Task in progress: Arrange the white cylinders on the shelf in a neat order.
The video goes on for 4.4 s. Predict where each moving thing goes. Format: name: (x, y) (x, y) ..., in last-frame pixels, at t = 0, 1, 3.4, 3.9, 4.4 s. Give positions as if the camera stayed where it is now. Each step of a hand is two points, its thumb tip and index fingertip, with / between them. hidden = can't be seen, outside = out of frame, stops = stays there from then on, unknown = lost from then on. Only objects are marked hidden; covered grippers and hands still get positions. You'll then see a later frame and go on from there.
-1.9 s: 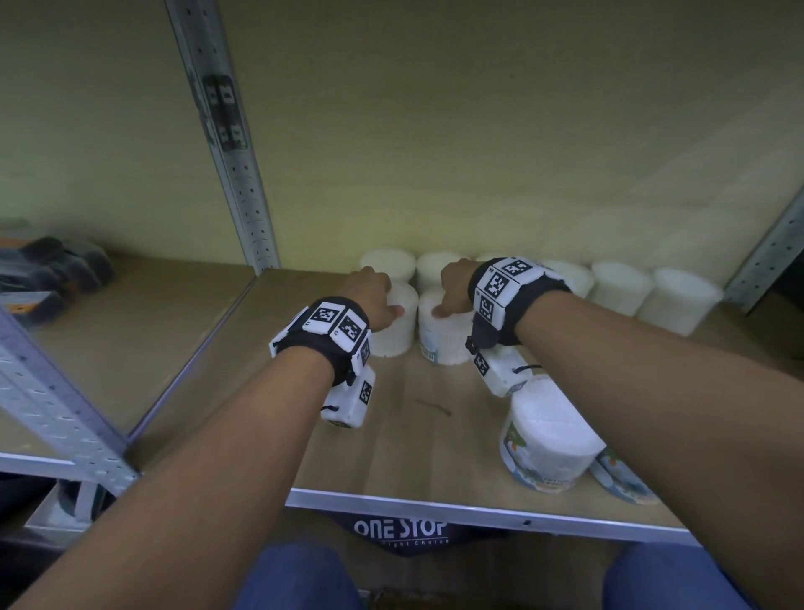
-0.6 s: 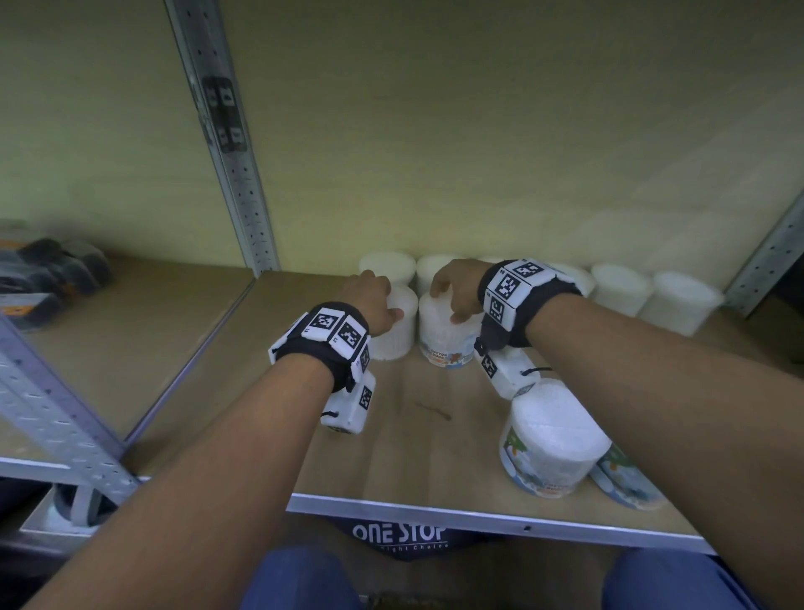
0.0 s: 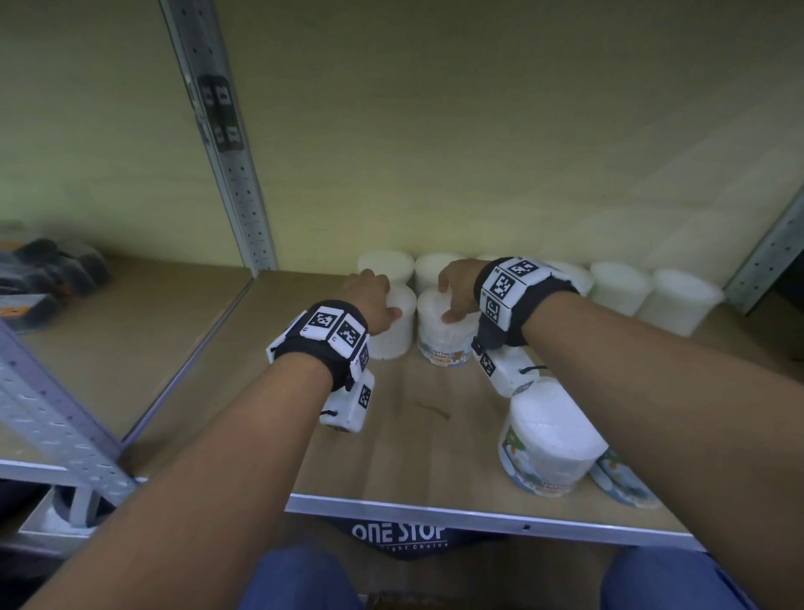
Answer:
white cylindrical tub: (392, 325) (393, 326) (393, 325) (392, 326) (374, 359)
white cylindrical tub: (446, 331) (444, 332) hidden (441, 332) (432, 361)
left hand: (398, 307)/(383, 286) (379, 304)/(402, 286) (398, 305)/(390, 277) (383, 307)/(399, 281) (369, 337)/(384, 305)

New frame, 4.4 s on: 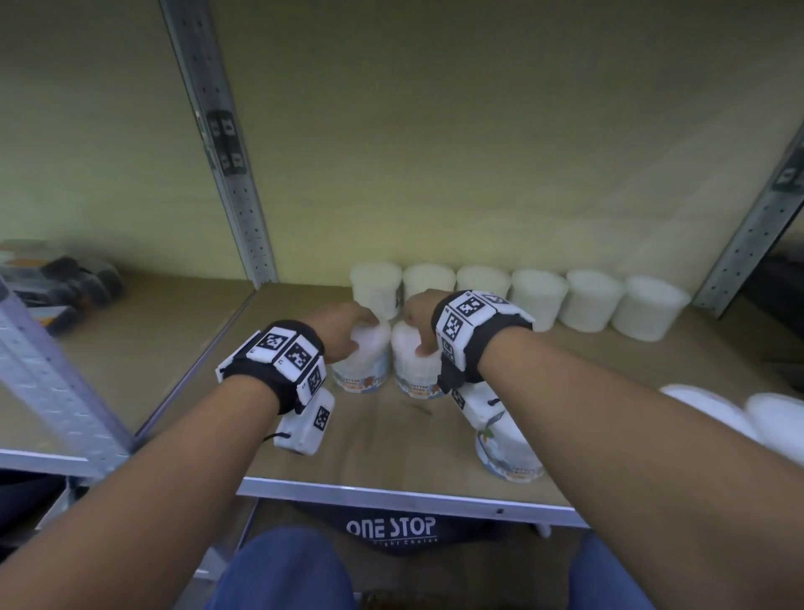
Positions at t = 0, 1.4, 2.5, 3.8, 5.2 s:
white cylindrical tub: (362, 360) (360, 431) hidden hidden hidden
white cylindrical tub: (417, 362) (435, 426) (439, 450) hidden hidden
left hand: (356, 340)/(371, 311) (356, 416)/(381, 381) (607, 278)/(601, 262) (618, 289)/(602, 272) (618, 289)/(601, 270)
right hand: (424, 340)/(421, 316) (438, 420)/(427, 375) (679, 287)/(684, 282) (653, 293)/(653, 275) (641, 283)/(658, 276)

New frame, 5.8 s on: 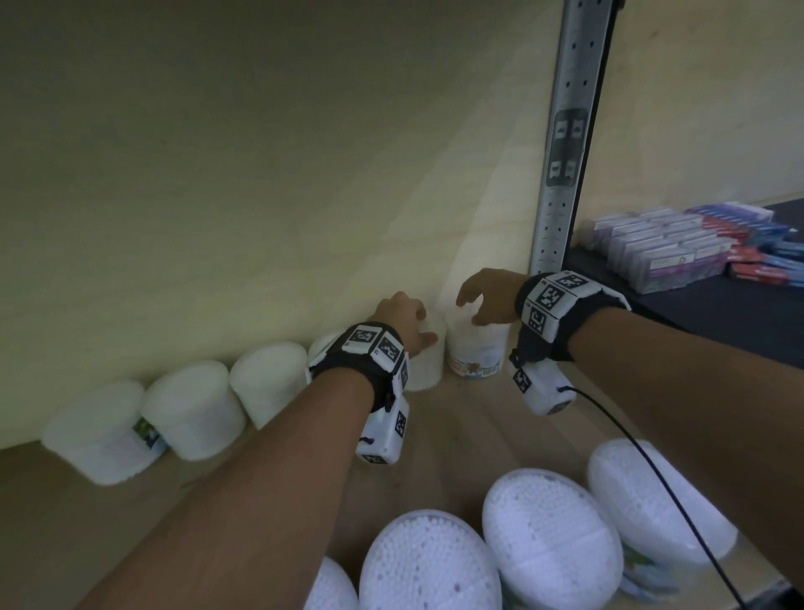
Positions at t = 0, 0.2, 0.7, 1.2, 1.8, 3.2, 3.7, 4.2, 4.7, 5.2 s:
right hand: (473, 317)/(462, 299) (458, 320)/(478, 302) (484, 316)/(462, 303) stops

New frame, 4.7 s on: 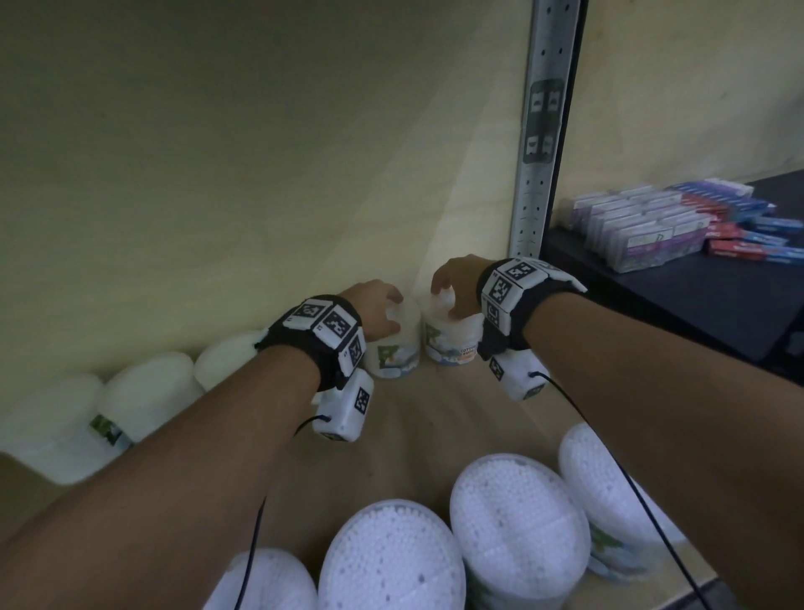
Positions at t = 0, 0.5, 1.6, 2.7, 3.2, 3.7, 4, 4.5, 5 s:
white cylindrical tub: (393, 343) (395, 345) (398, 343) hidden hidden (468, 414) (472, 414) (453, 438) (453, 438)
white cylindrical tub: (452, 332) (452, 331) (453, 331) (482, 359) (518, 397) (537, 408) (540, 409) (543, 405) hidden
left hand: (396, 321)/(398, 293) (413, 315)/(378, 302) (400, 318)/(382, 302) unknown
right hand: (447, 307)/(435, 281) (446, 302)/(436, 283) (448, 301)/(437, 284) (478, 332)/(466, 301) (511, 377)/(491, 340) (541, 409)/(515, 355) (542, 408)/(518, 358) (520, 364)/(498, 335) (355, 345)/(361, 323)

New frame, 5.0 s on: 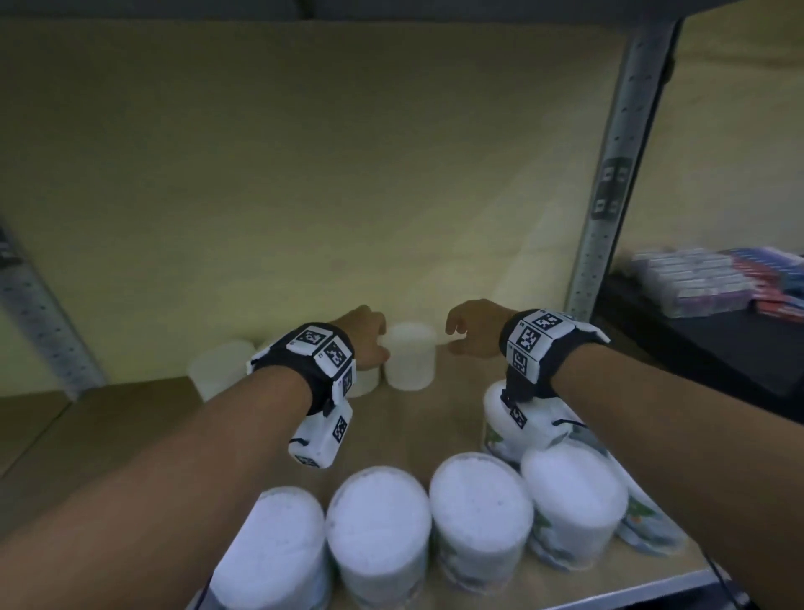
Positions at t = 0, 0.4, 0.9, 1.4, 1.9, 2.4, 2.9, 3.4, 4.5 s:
white cylindrical tub: (362, 377) (350, 364) stops
left hand: (391, 349)/(382, 327) (361, 336)/(351, 315) (364, 343)/(352, 326) (365, 346)/(355, 326) stops
right hand: (447, 343)/(449, 329) (395, 335)/(407, 320) (393, 342)/(406, 322) (385, 339)/(397, 314) (386, 348)/(398, 315) (383, 341)/(398, 309) (384, 351)/(395, 313) (383, 339)/(405, 312) (385, 348)/(407, 320)

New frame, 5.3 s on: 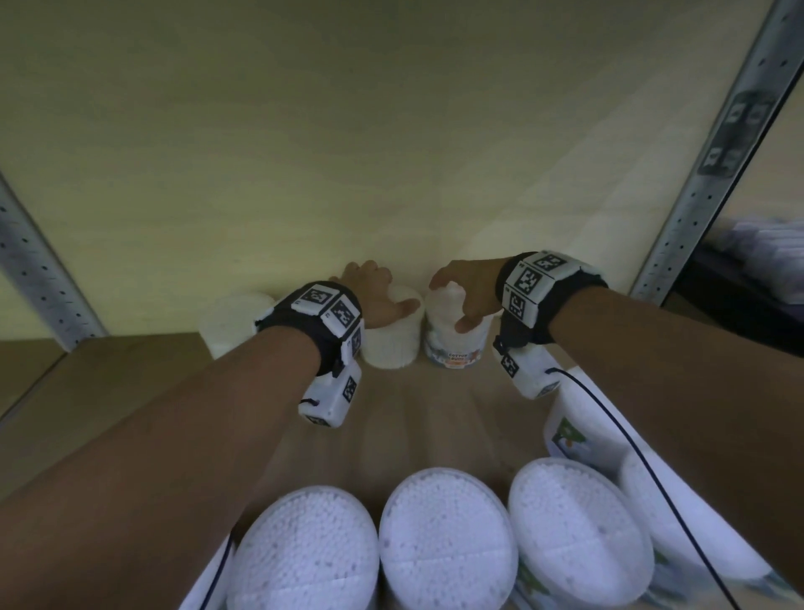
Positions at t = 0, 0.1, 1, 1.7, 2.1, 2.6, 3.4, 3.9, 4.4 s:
white cylindrical tub: (391, 335) (391, 335) (394, 336) (395, 337) (394, 333) (392, 334) (396, 344) (415, 397) (424, 420)
white cylindrical tub: (456, 332) (456, 332) (456, 331) (456, 332) (456, 331) (456, 332) (464, 343) (489, 394) (508, 414)
left hand: (416, 305)/(387, 278) (422, 311)/(386, 281) (424, 318)/(382, 283) (421, 327)/(393, 284) (393, 325)/(408, 285) (419, 314)/(386, 283) (412, 334)/(410, 291) (489, 433)/(435, 340) (450, 436)/(444, 367)
right hand: (451, 330)/(434, 282) (450, 328)/(434, 279) (450, 325)/(433, 279) (452, 324)/(434, 280) (452, 326)/(434, 281) (452, 328)/(435, 281) (467, 331)/(447, 287) (490, 396)/(466, 343) (513, 448)/(467, 368)

